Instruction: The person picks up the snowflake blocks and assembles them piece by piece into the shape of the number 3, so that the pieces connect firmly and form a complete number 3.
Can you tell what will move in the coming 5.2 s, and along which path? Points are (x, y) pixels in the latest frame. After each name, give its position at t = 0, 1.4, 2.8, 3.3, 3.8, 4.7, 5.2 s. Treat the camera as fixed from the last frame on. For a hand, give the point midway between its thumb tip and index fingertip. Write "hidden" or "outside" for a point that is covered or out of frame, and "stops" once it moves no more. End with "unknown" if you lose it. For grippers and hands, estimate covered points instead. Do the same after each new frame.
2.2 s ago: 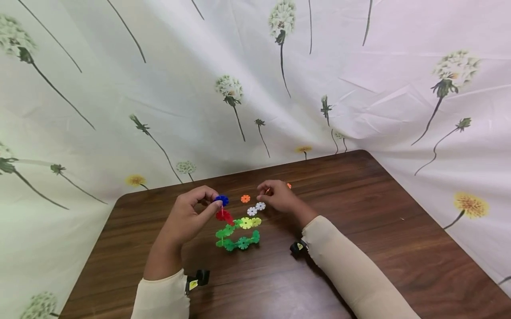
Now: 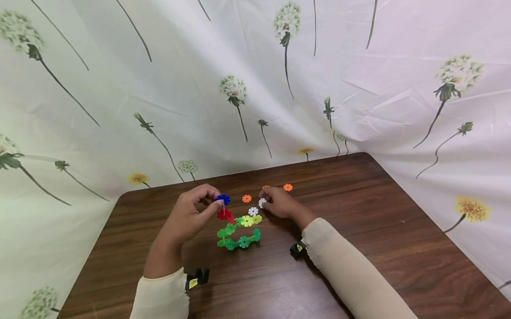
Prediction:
white snowflake block: (263, 203) (239, 190) (235, 195) stops
left hand: (212, 203) (216, 204) (216, 203) (220, 202) (217, 202) (217, 200) (223, 199)
right hand: (250, 201) (229, 190) (222, 195) (224, 194) (222, 195) (222, 192) (224, 188)

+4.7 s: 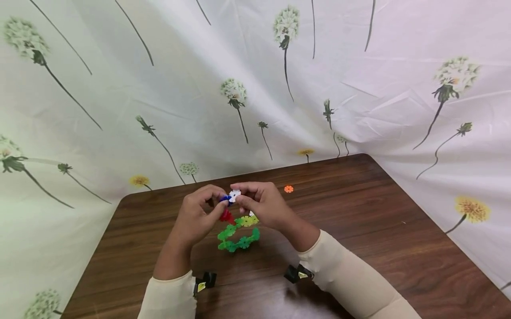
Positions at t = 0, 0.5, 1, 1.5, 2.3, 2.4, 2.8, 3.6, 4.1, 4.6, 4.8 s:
white snowflake block: (252, 214) (252, 214) (252, 214) (252, 214) (252, 214) (252, 214) (252, 214) (254, 213) (254, 212) (251, 193) (249, 193)
right hand: (223, 193) (225, 190) (227, 188) (238, 183) (242, 198) (243, 200) (242, 207) (246, 213) (244, 211) (241, 194) (240, 192)

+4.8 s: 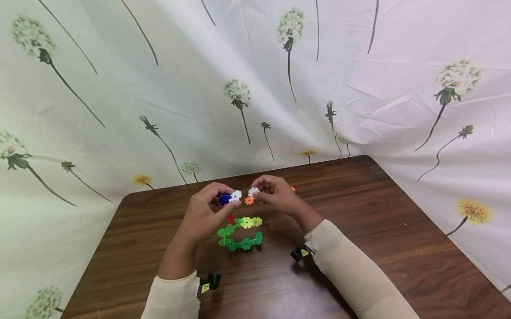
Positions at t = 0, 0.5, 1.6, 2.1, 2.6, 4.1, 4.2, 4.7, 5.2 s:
white snowflake block: (254, 192) (253, 187) (246, 189) (245, 190) (246, 188) (241, 190) (240, 190) (236, 188) (232, 186)
left hand: (227, 199) (226, 198) (227, 197) (228, 197) (227, 192) (226, 191) (225, 192) (220, 189) (215, 188)
right hand: (243, 192) (240, 186) (233, 192) (232, 192) (233, 188) (243, 178) (248, 176) (262, 176) (266, 180)

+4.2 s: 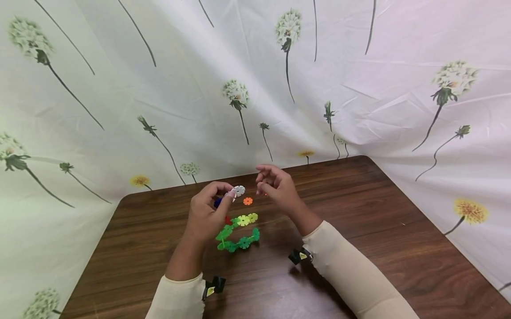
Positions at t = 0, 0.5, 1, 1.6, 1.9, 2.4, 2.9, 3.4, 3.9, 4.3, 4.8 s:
orange snowflake block: hidden hidden hidden hidden hidden (289, 189) (288, 189) (286, 192) (281, 192) (272, 189) (262, 190)
left hand: (224, 192) (219, 190) stops
right hand: (247, 176) (261, 177) (265, 180) (273, 182) (274, 185) (276, 190) (276, 191) (275, 192) (269, 191) (260, 188) (251, 189)

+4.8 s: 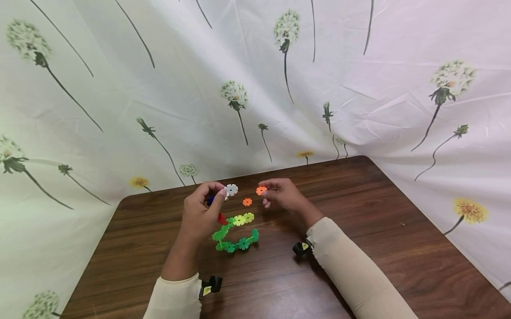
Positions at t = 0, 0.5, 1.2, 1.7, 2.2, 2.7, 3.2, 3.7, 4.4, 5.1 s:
orange snowflake block: (261, 191) (252, 189) (246, 190) (244, 191) (243, 192) (242, 193) (243, 195) (242, 192) (240, 189) (234, 188)
left hand: (215, 191) (216, 191) (216, 191) (217, 191) (217, 192) (217, 193) (217, 194) (218, 190) (226, 190) (223, 189)
right hand: (250, 190) (241, 188) (236, 189) (233, 189) (231, 191) (230, 192) (231, 194) (230, 190) (235, 188) (245, 179)

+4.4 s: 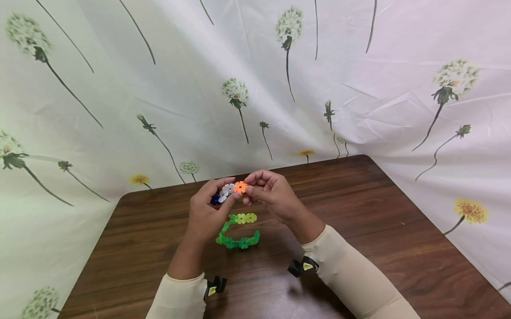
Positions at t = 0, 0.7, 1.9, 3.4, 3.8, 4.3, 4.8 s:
right hand: (236, 186) (246, 178) (243, 190) (238, 201) stops

